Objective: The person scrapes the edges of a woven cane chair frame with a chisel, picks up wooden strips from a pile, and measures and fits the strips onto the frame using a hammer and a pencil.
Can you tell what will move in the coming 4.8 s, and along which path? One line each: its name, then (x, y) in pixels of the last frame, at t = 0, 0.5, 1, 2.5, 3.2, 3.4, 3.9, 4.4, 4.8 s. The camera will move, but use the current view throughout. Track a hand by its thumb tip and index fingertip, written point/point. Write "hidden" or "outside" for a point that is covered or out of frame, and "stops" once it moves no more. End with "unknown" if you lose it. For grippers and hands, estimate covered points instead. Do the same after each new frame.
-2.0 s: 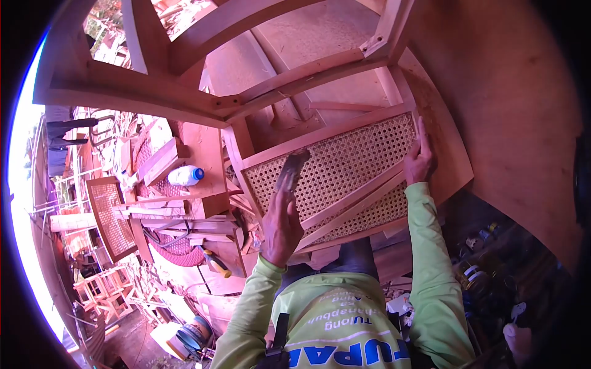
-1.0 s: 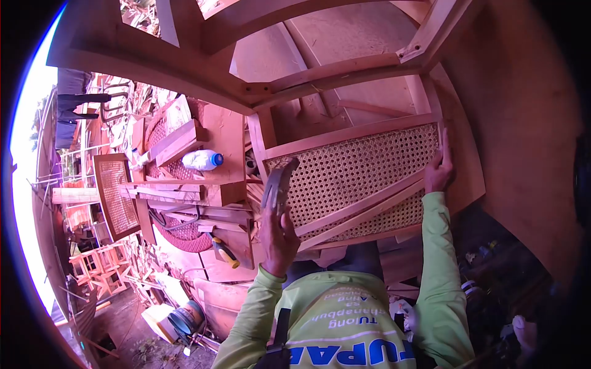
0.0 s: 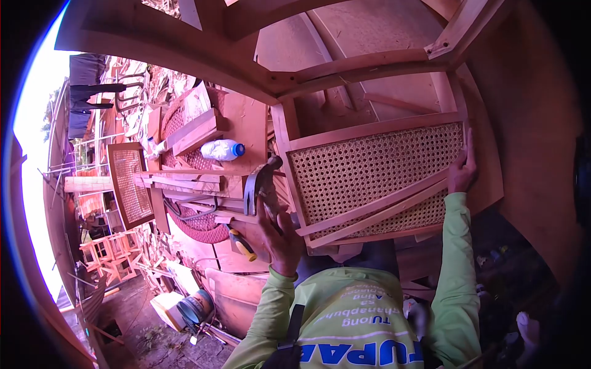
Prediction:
claw hammer: (265, 192) (286, 185) (285, 184) (221, 241) (209, 243) stops
thin wooden strip: (374, 206) (374, 206) (374, 206) (360, 189) (353, 148) (357, 147) (366, 143) (376, 140) (376, 140)
left hand: (283, 214)/(261, 196) (299, 207)/(277, 184) (301, 204)/(279, 181) (213, 236)/(209, 238) (209, 234)/(197, 231) (291, 215)/(281, 201) (330, 156)/(340, 143) (334, 156)/(347, 142) (332, 157)/(347, 143)
right hand: (465, 150)/(470, 129) (464, 147)/(470, 129) (465, 148)/(470, 130) (397, 189)/(387, 177) (385, 151)/(376, 139) (381, 153)/(374, 139) (392, 151)/(387, 137) (398, 150)/(394, 134) (375, 147)/(377, 128)

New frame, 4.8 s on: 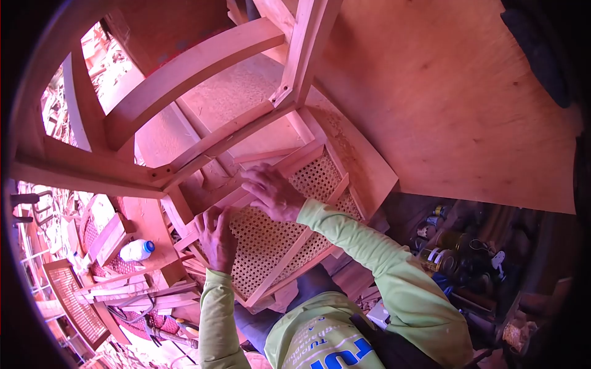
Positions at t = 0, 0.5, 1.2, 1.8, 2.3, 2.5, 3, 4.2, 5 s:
thin wooden strip: (251, 196) (245, 201) (259, 198) (262, 188) (258, 190) (258, 190) (259, 191) (260, 189) (266, 184)
thin wooden strip: (299, 243) (299, 243) (337, 200) (359, 205) (353, 209) (352, 210) (349, 210) (347, 210) (350, 201)
left hand: (223, 226)/(229, 209) (254, 243)/(248, 230) (316, 258)/(317, 249) (274, 187)/(268, 162) (272, 186)/(268, 166) (270, 185)/(268, 166) (273, 185)/(270, 166) (271, 185)/(268, 167) (275, 184)/(276, 179)
right hand: (254, 203)/(247, 187) (247, 204)/(244, 193) (342, 232)/(335, 220) (386, 225)/(388, 214) (368, 217)/(370, 204) (363, 214)/(366, 202) (359, 219)/(363, 200) (353, 221)/(356, 200) (351, 210)/(357, 195)

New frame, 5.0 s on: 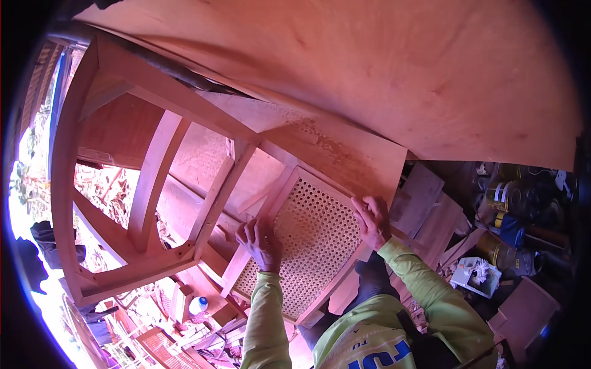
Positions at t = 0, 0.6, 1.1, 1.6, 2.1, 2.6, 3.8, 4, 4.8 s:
thin wooden strip: (260, 226) (258, 230) (259, 233) (248, 252) (248, 251) (228, 284) (231, 275) (233, 274) (235, 265)
thin wooden strip: (358, 201) (358, 206) (359, 204) (361, 201) (366, 178) (323, 252) (315, 273) stops
left hand: (268, 223)/(265, 220) (269, 222)/(266, 219) (269, 222)/(266, 220) (268, 226)/(263, 222) (267, 228)/(259, 220) (247, 295)/(236, 293) (235, 356)/(231, 357) (229, 366)/(227, 362) (234, 343)/(232, 342)
right hand: (357, 214)/(353, 198) (356, 213)/(353, 198) (357, 212)/(352, 198) (348, 213)/(346, 198) (351, 191)/(347, 180) (320, 271)/(307, 268) (237, 277)/(225, 278) (237, 277)/(226, 277) (240, 275)/(229, 274)

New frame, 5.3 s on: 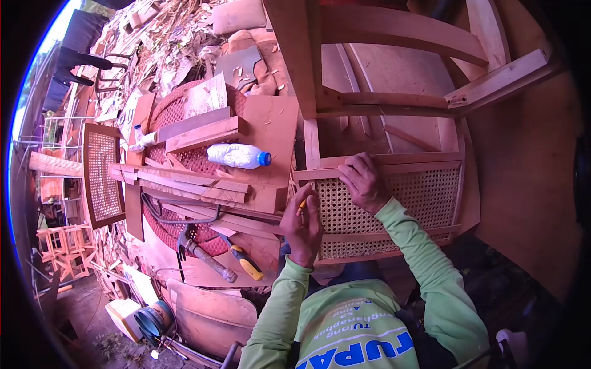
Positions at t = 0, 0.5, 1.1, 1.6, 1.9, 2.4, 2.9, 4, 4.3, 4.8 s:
thin wooden strip: (386, 236) (386, 236) (386, 236) (386, 236) (386, 236) (386, 236) (386, 236) (387, 233) (390, 233) (419, 217)
orange pencil: (302, 205) (310, 198) (303, 191) (304, 184) (304, 184) (303, 182) (319, 240) (299, 284) hidden hidden
left hand: (311, 197)/(308, 187) (319, 193)/(318, 181) (311, 186)/(309, 178) (311, 179)/(309, 174) (311, 179)/(308, 174) (309, 178)/(308, 173) (320, 239)/(321, 236) (299, 282)/(299, 281) (313, 277)/(314, 276) (324, 265)/(324, 260)
right hand: (344, 179)/(342, 169) (344, 179)/(343, 171) (343, 179)/(343, 170) (344, 179)/(343, 168) (344, 179)/(343, 167) (345, 179)/(342, 167) (342, 174)/(340, 163) (367, 244)/(368, 235) (372, 245)/(370, 238) (407, 227)/(404, 220)

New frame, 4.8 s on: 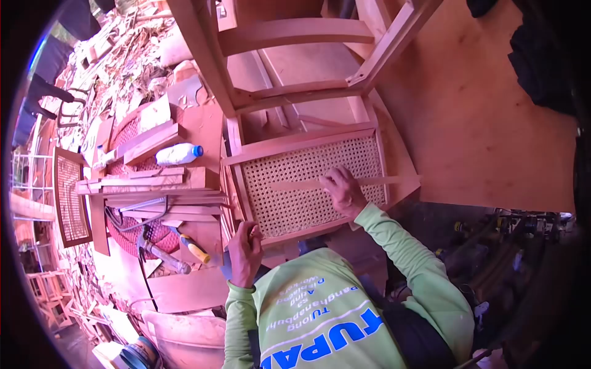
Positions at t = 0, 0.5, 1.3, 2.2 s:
thin wooden strip: (300, 146) (301, 146) (313, 194) (314, 194)
thin wooden strip: (344, 183) (314, 143) (321, 193) (318, 196)
left hand: (256, 232)/(256, 228) (260, 250)/(258, 247) (248, 241)/(246, 237) (244, 225)/(240, 222)
right hand: (328, 189)/(323, 182) (298, 151)/(297, 146) (299, 207)/(296, 192) (280, 207)/(276, 196)

